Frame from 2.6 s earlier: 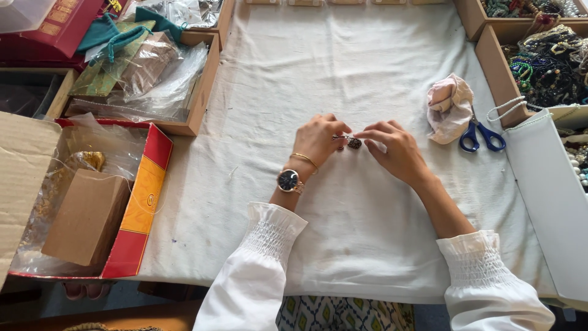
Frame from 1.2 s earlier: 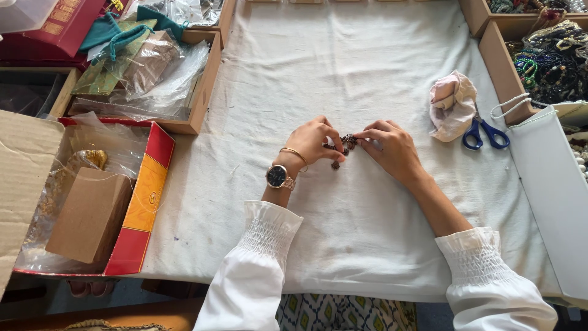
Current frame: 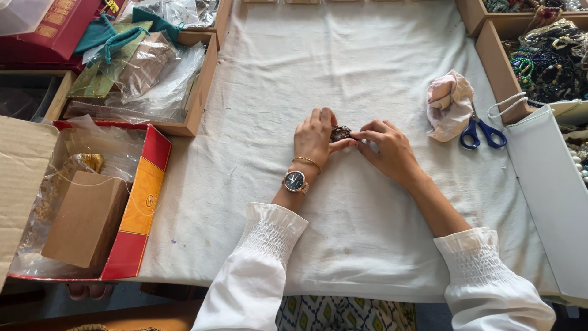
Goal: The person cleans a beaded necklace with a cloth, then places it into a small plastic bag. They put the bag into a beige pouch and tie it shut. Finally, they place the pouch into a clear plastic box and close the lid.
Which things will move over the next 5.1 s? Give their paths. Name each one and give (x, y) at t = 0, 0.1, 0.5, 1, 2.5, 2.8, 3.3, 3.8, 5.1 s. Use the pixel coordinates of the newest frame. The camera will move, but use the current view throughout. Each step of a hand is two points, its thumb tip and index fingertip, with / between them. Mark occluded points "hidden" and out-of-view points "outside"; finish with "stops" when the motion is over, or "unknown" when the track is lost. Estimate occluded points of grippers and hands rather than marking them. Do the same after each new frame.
dark beaded necklace: (341, 134) (342, 135) (336, 139) (327, 150) (327, 150) (327, 150) (327, 150) (337, 144) (335, 150)
left hand: (357, 144)/(329, 122) (357, 150)/(331, 121) (331, 146)/(329, 130) (353, 179)/(328, 137) (88, 107)/(89, 106) (150, 85)/(145, 78) (300, 138)/(290, 127) (321, 141)/(314, 139) (325, 145)/(323, 143)
right hand: (357, 145)/(352, 135) (357, 144)/(352, 134) (349, 145)/(345, 134) (340, 153)/(333, 125) (334, 163)/(327, 136) (334, 162)/(327, 135) (341, 154)/(340, 126) (333, 157)/(329, 134) (340, 154)/(334, 142)

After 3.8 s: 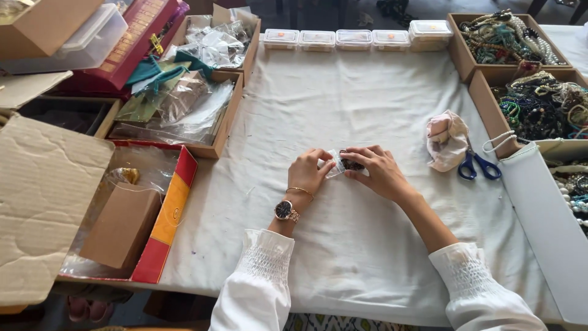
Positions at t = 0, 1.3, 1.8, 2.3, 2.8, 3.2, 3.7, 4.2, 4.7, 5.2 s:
dark beaded necklace: (351, 161) (349, 166) (353, 165) (353, 166) (356, 167) (358, 162) (358, 161) (361, 161) (363, 160) (368, 170)
small clear plastic bag: (333, 165) (331, 161) (332, 163) (333, 165) hidden hidden hidden (337, 165) (337, 166) (345, 160)
left hand: (334, 162)/(328, 160) (338, 165)/(336, 163) (350, 176)/(340, 166) (349, 175)/(341, 160) (353, 176)/(347, 158) (353, 167)/(346, 150) (351, 167)/(344, 143) (352, 182)/(339, 139) (349, 183)/(334, 142) (358, 176)/(340, 136)
right hand: (345, 175)/(342, 155) (352, 172)/(346, 162) (352, 172)/(349, 158) (353, 170)/(349, 158) (356, 166)/(353, 156) (357, 160)/(354, 151) (359, 157)/(356, 149) (366, 158)/(362, 149) (367, 156)/(363, 148) (374, 147)/(358, 148)

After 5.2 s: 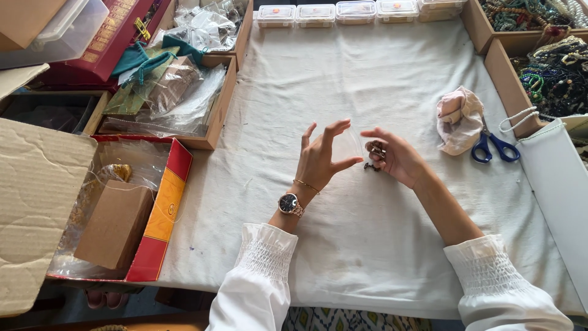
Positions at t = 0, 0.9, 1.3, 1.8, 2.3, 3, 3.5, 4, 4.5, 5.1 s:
dark beaded necklace: (375, 155) (374, 164) (375, 165) (373, 166) (374, 166) (382, 157) (365, 148) (355, 146) (343, 153) (338, 149)
small clear plastic bag: (349, 145) (354, 148) (354, 150) (354, 153) (352, 155) (348, 150) (349, 150) (344, 147) (341, 147) (335, 146)
left hand: (364, 162)/(344, 119) (360, 154)/(353, 142) (362, 162)/(364, 125) (364, 178)/(360, 134) (365, 180)/(361, 136) (363, 169)/(350, 133) (367, 167)/(352, 134) (367, 162)/(349, 129) (366, 157)/(345, 126) (360, 155)/(339, 123)
right hand: (382, 130)/(364, 132) (362, 147)/(362, 149) (363, 147)/(363, 151) (361, 153)/(364, 156) (360, 156)/(362, 158) (382, 139)/(375, 138) (364, 145)/(359, 134) (356, 137)/(355, 119) (362, 129)/(362, 120) (373, 152)/(372, 143)

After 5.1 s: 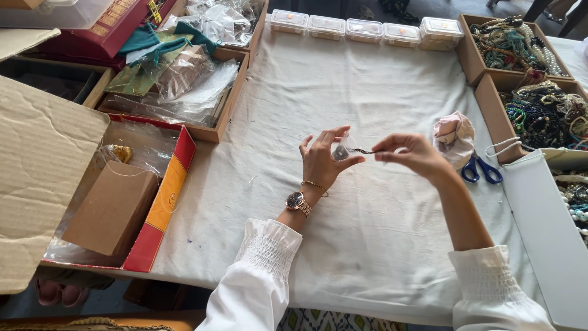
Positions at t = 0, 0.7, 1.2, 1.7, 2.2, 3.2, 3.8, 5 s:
dark beaded necklace: (344, 153) (345, 154) (344, 154) (344, 157) (364, 159) (341, 153) (334, 141) (314, 122)
small clear plastic bag: (343, 149) (344, 150) (345, 149) (346, 152) (359, 154) (342, 149) (340, 145) (322, 122)
left hand: (366, 160)/(348, 128) (368, 163)/(350, 130) (369, 164)/(351, 130) (365, 165)/(352, 124) (358, 164)/(357, 148) (343, 151)/(330, 131) (325, 144)/(336, 128) (389, 270)/(389, 225)
right hand: (376, 159)/(375, 152) (370, 138)/(370, 122) (363, 142)/(366, 117) (358, 153)/(352, 142) (377, 149)/(377, 142) (371, 153)/(369, 149) (359, 162)/(358, 154) (371, 158)/(369, 153)

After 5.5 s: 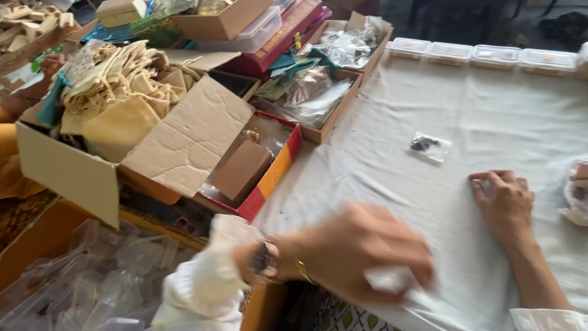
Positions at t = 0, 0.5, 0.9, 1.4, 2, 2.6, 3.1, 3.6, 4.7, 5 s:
dark beaded necklace: (424, 144) (424, 144) (424, 144) (424, 144) (424, 144) (424, 144) (424, 144) (424, 144) (472, 167) (472, 174)
small clear plastic bag: (430, 146) (430, 146) (430, 146) (430, 146) (430, 146) (430, 146) (430, 146) (430, 146) (471, 168) (473, 177)
beige drawstring pouch: hidden hidden hidden (444, 174) (457, 183) (471, 171) (457, 158) (448, 161) (437, 147) (440, 146)
left hand: (403, 290)/(419, 282) (147, 104)/(123, 85) (136, 112)/(115, 99) (439, 139)/(435, 130) (466, 166)/(458, 148) (483, 197)/(472, 139) (469, 176)/(466, 161) (464, 178)/(442, 156) (460, 166)/(439, 132) (462, 165)/(443, 127)
right hand: (473, 185)/(472, 180) (473, 187)/(473, 183) (472, 188)/(470, 181) (493, 173)/(485, 174) (489, 177)/(477, 174) (494, 171)/(487, 168) (508, 167)/(496, 168) (502, 170)/(491, 170) (462, 176)/(467, 169) (480, 183)/(498, 164)

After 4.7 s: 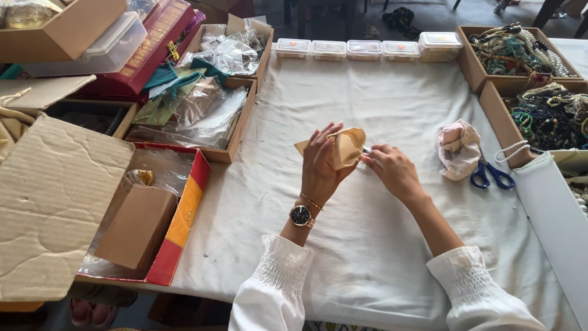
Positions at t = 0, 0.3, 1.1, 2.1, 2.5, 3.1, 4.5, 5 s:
dark beaded necklace: (366, 150) (368, 155) (381, 159) (370, 159) hidden hidden hidden hidden
small clear plastic bag: (366, 152) (370, 159) (384, 157) (375, 159) (375, 159) hidden hidden hidden
beige drawstring pouch: (338, 148) (340, 146) (349, 160) (347, 162) (348, 163) (348, 163) (373, 154) (377, 155)
left hand: (361, 160)/(336, 134) (362, 157)/(338, 128) (375, 178)/(362, 142) (366, 181)/(367, 143) (366, 181)/(365, 144) (364, 182)/(364, 143) (359, 148)/(346, 128) (362, 153)/(358, 139)
right hand: (363, 163)/(365, 156) (378, 166)/(386, 146) (398, 147)/(406, 135) (389, 150)/(397, 141) (380, 154)/(386, 144) (373, 159)/(379, 149) (392, 148)/(403, 123) (393, 147)/(390, 140)

